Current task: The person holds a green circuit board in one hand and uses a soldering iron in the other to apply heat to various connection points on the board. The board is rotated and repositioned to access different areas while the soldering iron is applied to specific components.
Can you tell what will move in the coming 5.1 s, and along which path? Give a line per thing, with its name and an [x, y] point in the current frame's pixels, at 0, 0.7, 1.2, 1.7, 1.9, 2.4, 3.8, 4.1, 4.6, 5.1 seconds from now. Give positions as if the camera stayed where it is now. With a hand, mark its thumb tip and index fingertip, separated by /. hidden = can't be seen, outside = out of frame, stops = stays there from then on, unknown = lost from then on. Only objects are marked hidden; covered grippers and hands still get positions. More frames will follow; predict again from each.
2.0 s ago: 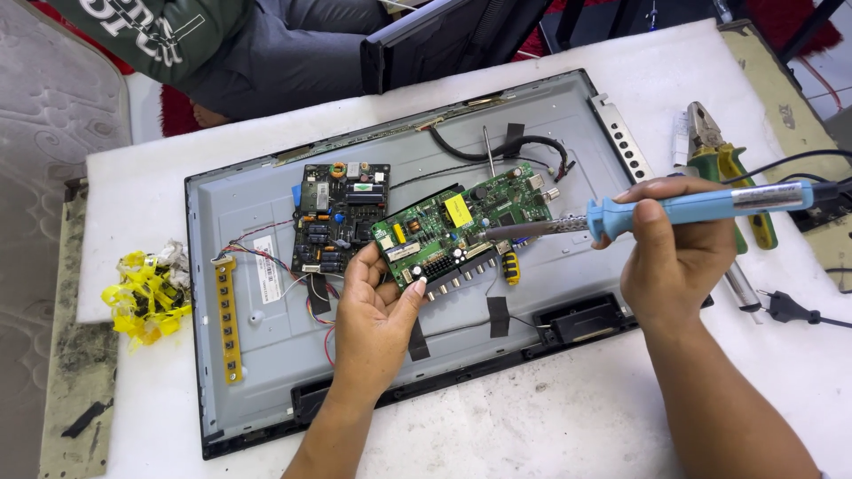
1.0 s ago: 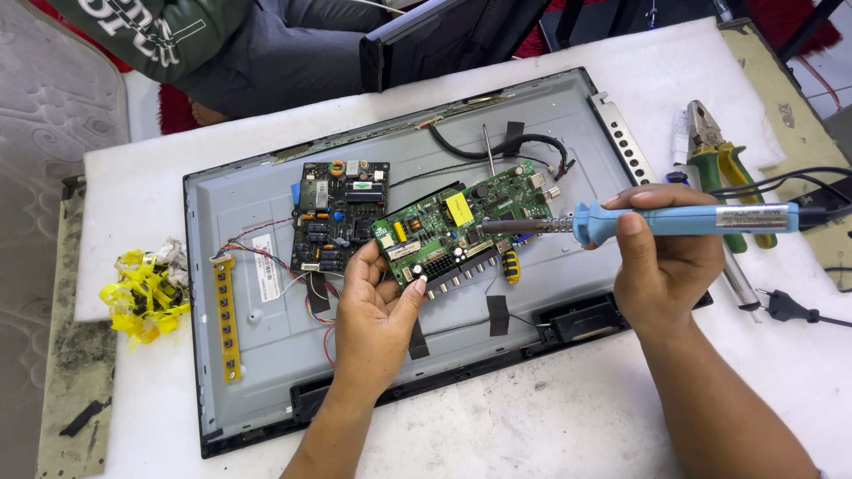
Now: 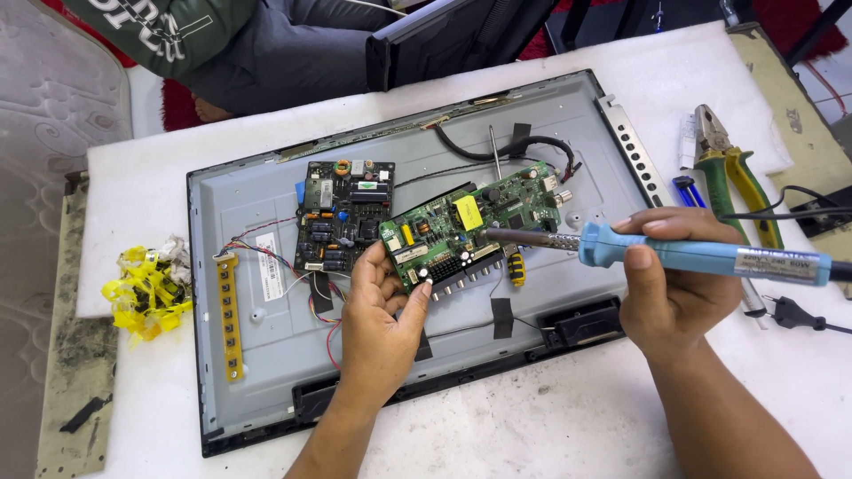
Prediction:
blue soldering iron: [666, 253] [640, 251] [690, 227] [690, 221] [714, 211] [712, 216] [722, 220] [717, 230] [708, 241] [702, 229]
right hand: [638, 241]/[658, 229] [616, 249]/[633, 232] [660, 216]/[672, 203] [664, 204]/[676, 195] [685, 195]/[700, 187] [687, 200]/[700, 188] [692, 202]/[716, 191] [684, 209]/[709, 199] [669, 220]/[698, 213] [669, 218]/[695, 207]

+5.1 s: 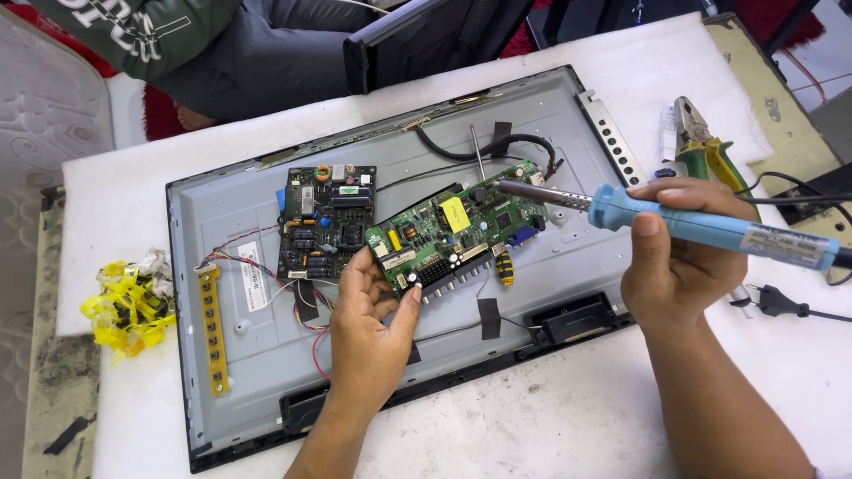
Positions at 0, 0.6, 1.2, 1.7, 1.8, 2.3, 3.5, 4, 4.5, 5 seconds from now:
blue soldering iron: [680, 222] [608, 289] [601, 290] [571, 300] [587, 298] [601, 308] [623, 293] [585, 310] [597, 287] [631, 248]
left hand: [416, 292]/[377, 245] [418, 292]/[383, 243] [418, 292]/[385, 243] [421, 291]/[387, 241] [419, 290]/[386, 241] [423, 290]/[383, 244] [433, 296]/[389, 243] [437, 299]/[388, 244] [436, 302]/[389, 241] [429, 299]/[384, 242]
right hand: [647, 212]/[673, 201] [569, 289]/[599, 270] [567, 289]/[590, 271] [546, 303]/[565, 281] [549, 301]/[573, 280] [566, 315]/[591, 288] [589, 291]/[612, 270] [559, 315]/[581, 288] [570, 289]/[589, 266] [603, 245]/[620, 227]

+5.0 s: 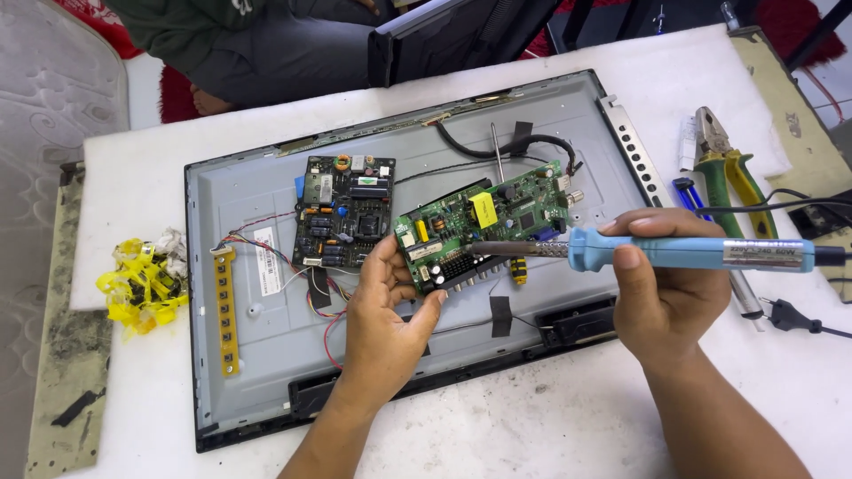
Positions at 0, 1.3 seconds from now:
blue soldering iron: [652, 251] [701, 218]
right hand: [623, 247]/[642, 231] [670, 201]/[682, 193]

